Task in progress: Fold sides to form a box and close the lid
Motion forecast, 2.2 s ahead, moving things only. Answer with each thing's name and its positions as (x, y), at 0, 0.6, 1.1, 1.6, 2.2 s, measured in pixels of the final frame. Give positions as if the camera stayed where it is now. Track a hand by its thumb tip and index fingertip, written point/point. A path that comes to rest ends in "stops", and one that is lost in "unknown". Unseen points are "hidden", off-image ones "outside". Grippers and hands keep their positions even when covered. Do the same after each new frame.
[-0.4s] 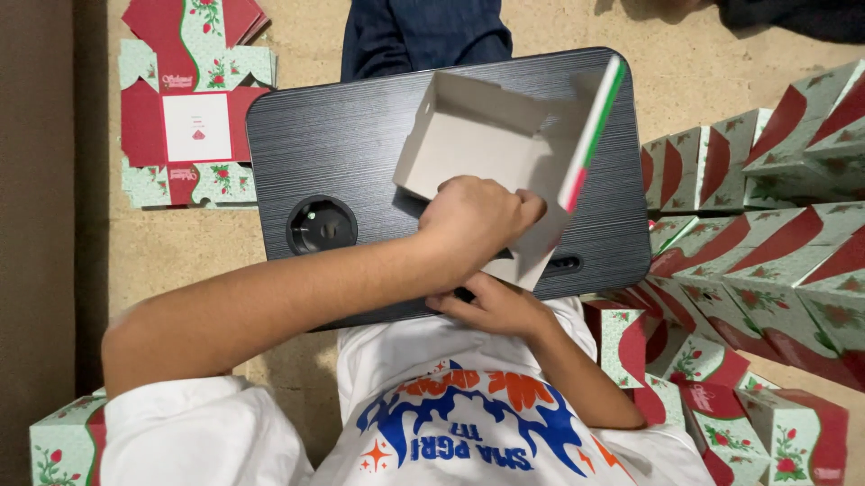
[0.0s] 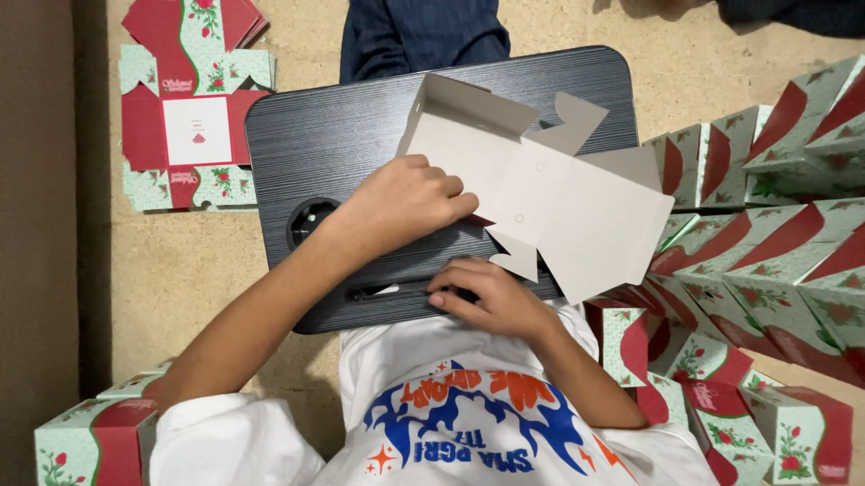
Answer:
red and green cardboard gift box with white interior: (530, 182) (525, 178) (522, 172) (519, 152) (530, 146)
left hand: (455, 202)/(455, 206) (430, 205)/(442, 203) (431, 214)/(442, 212) (452, 211)/(466, 195) (462, 214)/(480, 201)
right hand: (430, 298)/(427, 293) (542, 263)/(543, 243) (546, 236)/(547, 228) (547, 203)/(565, 183) (526, 198)/(536, 177)

